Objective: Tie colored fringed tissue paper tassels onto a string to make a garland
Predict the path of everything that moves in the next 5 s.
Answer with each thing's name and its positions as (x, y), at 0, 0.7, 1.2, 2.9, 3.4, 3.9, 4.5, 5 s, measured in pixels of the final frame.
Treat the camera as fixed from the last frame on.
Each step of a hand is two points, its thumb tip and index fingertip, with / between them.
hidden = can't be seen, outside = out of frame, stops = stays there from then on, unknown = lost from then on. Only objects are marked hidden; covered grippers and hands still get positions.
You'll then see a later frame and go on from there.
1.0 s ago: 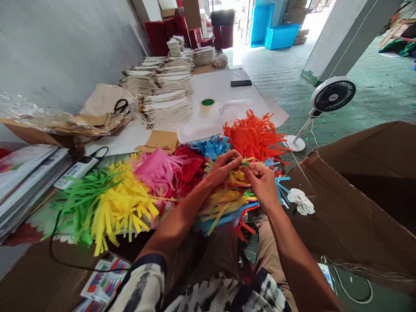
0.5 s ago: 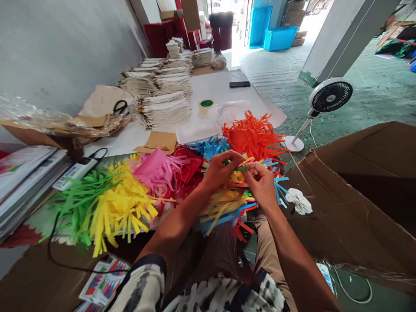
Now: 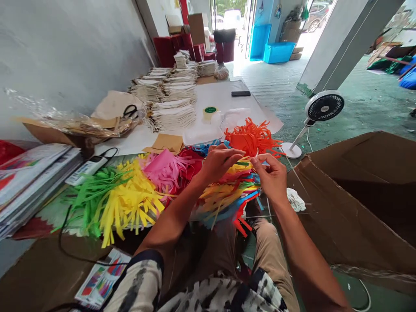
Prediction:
multicolored tissue tassel bundle: (231, 186) (219, 221) (236, 288) hidden hidden hidden (209, 300) outside
white string: (254, 157) (232, 167) hidden (358, 231) (289, 311) outside outside outside
left hand: (242, 157)/(244, 154) (232, 183)/(213, 190) (239, 287)/(233, 263) unknown
right hand: (251, 159)/(251, 164) (236, 137)/(250, 142) unknown

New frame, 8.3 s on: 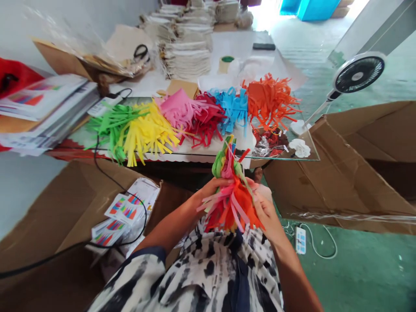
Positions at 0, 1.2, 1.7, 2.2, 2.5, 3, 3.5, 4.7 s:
multicolored tissue tassel bundle: (229, 192) (255, 191) (236, 175) (238, 189) (240, 152) (242, 194) (235, 182) (231, 217)
white string: (243, 175) (252, 187) (246, 199) (262, 200) (245, 187) (284, 195) hidden hidden
right hand: (253, 196)/(248, 206) (264, 202)/(263, 209) (257, 204)/(254, 210) (268, 189)/(265, 196) (245, 199)/(243, 205) (298, 196)/(292, 195) unknown

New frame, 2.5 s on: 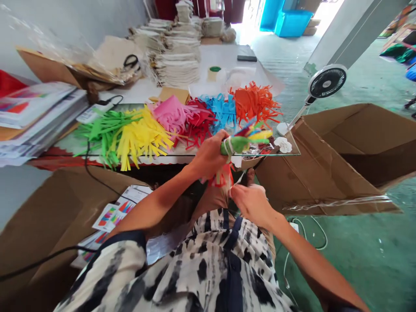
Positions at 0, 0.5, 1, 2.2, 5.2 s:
multicolored tissue tassel bundle: (231, 149) (235, 186) (228, 176) (226, 206) hidden
white string: (237, 180) (268, 179) hidden hidden hidden
left hand: (230, 154)/(232, 144) (238, 180)/(241, 183) (241, 179)/(245, 181) (223, 204)/(219, 199) (57, 122)/(45, 122)
right hand: (237, 190)/(237, 197) (279, 178)/(275, 179) unknown

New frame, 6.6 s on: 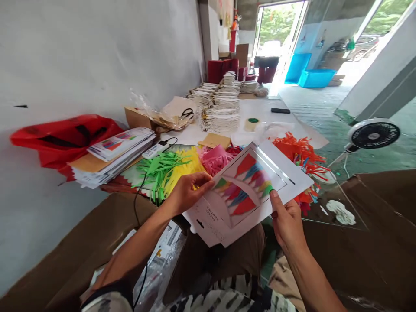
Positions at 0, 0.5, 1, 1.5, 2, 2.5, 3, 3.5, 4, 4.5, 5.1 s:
white printed packaging envelope: (244, 192) (264, 226) (274, 243) (285, 237) (294, 234) (288, 246) (280, 265) (328, 203) (340, 207) (362, 270) (301, 238)
left hand: (216, 182)/(215, 184) (262, 188)/(262, 168) (276, 213)/(279, 190) (282, 220)/(285, 205) (281, 221)/(284, 206) (286, 220)/(283, 201) (294, 220)/(288, 206) (274, 216)/(281, 207) (298, 206)/(297, 206) (327, 234)/(308, 185) (313, 230)/(304, 225)
right hand: (272, 192)/(268, 185) (292, 211)/(297, 192) (311, 220)/(325, 196) (307, 235)/(317, 210) (324, 242)/(348, 216) (331, 236)/(342, 233) (327, 247)/(332, 233) (399, 249)/(402, 245) (390, 272)/outside outside/(392, 288) (335, 237)/(336, 226)

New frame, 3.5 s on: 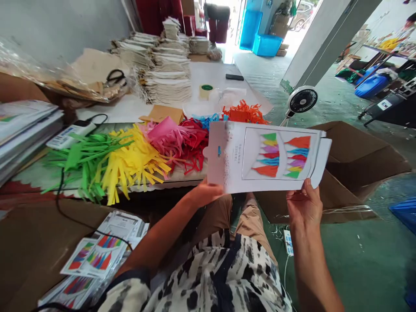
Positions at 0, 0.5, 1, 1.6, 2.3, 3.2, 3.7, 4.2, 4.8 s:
white printed packaging envelope: (266, 158) (273, 159) (284, 199) (247, 191) (230, 191) (234, 179) (236, 171) (234, 186) (237, 184)
left hand: (223, 179)/(232, 171) (242, 165)/(243, 166) (260, 181)/(248, 144) (253, 182)/(249, 180) (239, 168)/(235, 167) (240, 163)/(235, 161) (230, 157)/(223, 152) (242, 170)/(237, 163) (237, 169)/(240, 158)
right hand: (305, 178)/(307, 176) (300, 195)/(325, 186) (303, 216)/(299, 204) (269, 183)/(270, 174) (255, 171)/(251, 166) (252, 169)/(256, 151) (263, 169)/(267, 153) (246, 174)/(253, 160) (246, 173)/(247, 174)

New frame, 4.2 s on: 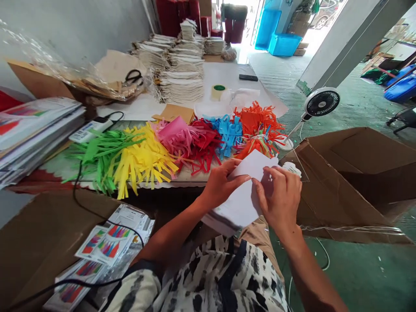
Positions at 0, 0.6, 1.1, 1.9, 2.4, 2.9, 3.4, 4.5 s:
white printed packaging envelope: (242, 192) (245, 190) (240, 214) (247, 177) (237, 162) (215, 153) (221, 164) (204, 169)
left hand: (251, 177)/(246, 169) (246, 175)/(250, 163) (246, 182)/(249, 168) (226, 153)/(229, 152) (216, 146)/(213, 149) (183, 144)/(184, 143) (192, 149)/(213, 151) unknown
right hand: (255, 181)/(264, 167) (256, 180)/(257, 181) (249, 179)/(250, 179) (258, 184)/(261, 181) (257, 185)/(261, 171) (255, 193)/(257, 191) (259, 207)/(255, 202) (243, 205)/(237, 196)

